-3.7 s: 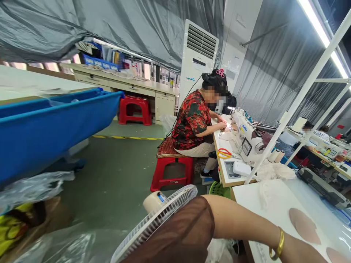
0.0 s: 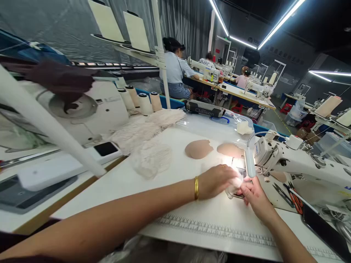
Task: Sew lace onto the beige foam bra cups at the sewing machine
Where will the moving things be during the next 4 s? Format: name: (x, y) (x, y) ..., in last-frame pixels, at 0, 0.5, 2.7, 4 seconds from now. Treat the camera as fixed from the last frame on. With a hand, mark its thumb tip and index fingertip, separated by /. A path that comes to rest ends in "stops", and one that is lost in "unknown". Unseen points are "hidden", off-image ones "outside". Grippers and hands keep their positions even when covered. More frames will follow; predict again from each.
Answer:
beige foam bra cup: (235, 186) (222, 215) hidden (246, 191)
sheer cream lace piece: (233, 188) (210, 207) (234, 208) (242, 204)
left hand: (230, 185)/(237, 184) (215, 190)/(217, 188) (240, 202)/(239, 198) (231, 191)/(229, 193)
right hand: (241, 184)/(243, 184) (232, 219)/(246, 192) unknown

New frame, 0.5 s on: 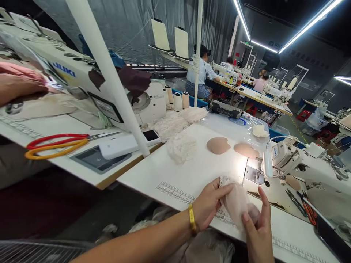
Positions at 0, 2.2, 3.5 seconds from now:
beige foam bra cup: (238, 205) hidden (259, 190)
sheer cream lace piece: (228, 196) (247, 202) (254, 201)
left hand: (234, 181)/(235, 181) (253, 198)/(253, 194) (244, 187)/(243, 189)

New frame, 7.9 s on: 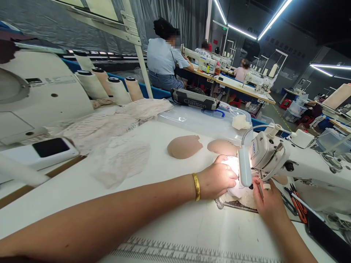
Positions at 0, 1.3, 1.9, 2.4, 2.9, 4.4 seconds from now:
beige foam bra cup: (236, 183) (235, 179) (235, 162) stops
sheer cream lace piece: (234, 187) (223, 164) (223, 156) (218, 163) stops
sheer cream lace piece: (119, 161) (119, 161) (119, 161) (119, 161) (130, 208) (182, 198)
beige foam bra cup: (222, 147) (222, 147) (222, 147) (222, 147) (222, 147) (208, 150)
left hand: (228, 185)/(231, 188) (228, 195)/(226, 199) (234, 178)/(232, 181) (188, 215)/(198, 195) (72, 191)/(94, 189) (211, 153)/(216, 151)
right hand: (255, 185)/(252, 181) (247, 198)/(241, 200) (247, 190)/(239, 188) unknown

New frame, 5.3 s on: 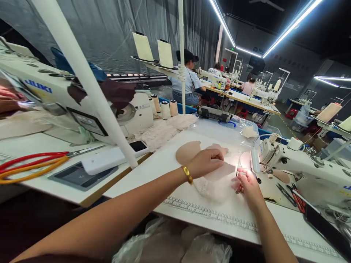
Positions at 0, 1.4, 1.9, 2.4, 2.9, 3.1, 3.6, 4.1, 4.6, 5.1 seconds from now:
sheer cream lace piece: (214, 186) (220, 192) (217, 188) (227, 175) (223, 165) (224, 165) (222, 164) (231, 159) (233, 157) (233, 157)
beige foam bra cup: (220, 170) (223, 184) (225, 185) (238, 183) (240, 183) stops
left hand: (222, 161)/(221, 162) (223, 172)/(223, 174) (225, 181)/(228, 177) (231, 185)/(229, 188) (234, 186)/(228, 188) (235, 186)/(231, 187) (236, 186)/(235, 186) (243, 181)/(240, 180) unknown
right hand: (240, 171)/(237, 171) (243, 177)/(245, 171) (244, 185)/(247, 170) (242, 189)/(236, 191) (249, 188)/(241, 187) (248, 189)/(240, 189) (249, 188)/(241, 186) (252, 183)/(246, 181) stops

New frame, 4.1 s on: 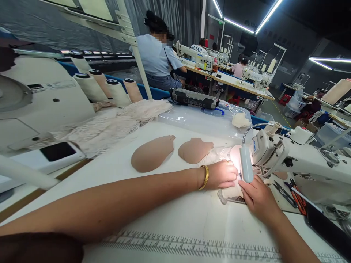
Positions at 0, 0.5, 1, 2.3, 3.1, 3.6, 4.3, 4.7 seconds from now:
sheer cream lace piece: (218, 157) (221, 155) (221, 154) (200, 222) (201, 200) (205, 204) (209, 207) (224, 257)
beige foam bra cup: (231, 191) (231, 189) (232, 188) (215, 244) (224, 214) (226, 213) (229, 210) (241, 221)
right hand: (245, 188)/(238, 186) (246, 187)/(240, 188) (247, 187)/(240, 187) (237, 211)/(231, 189) (229, 216)/(240, 188) (230, 217)/(243, 189) (231, 220)/(243, 191) (242, 202)/(236, 204)

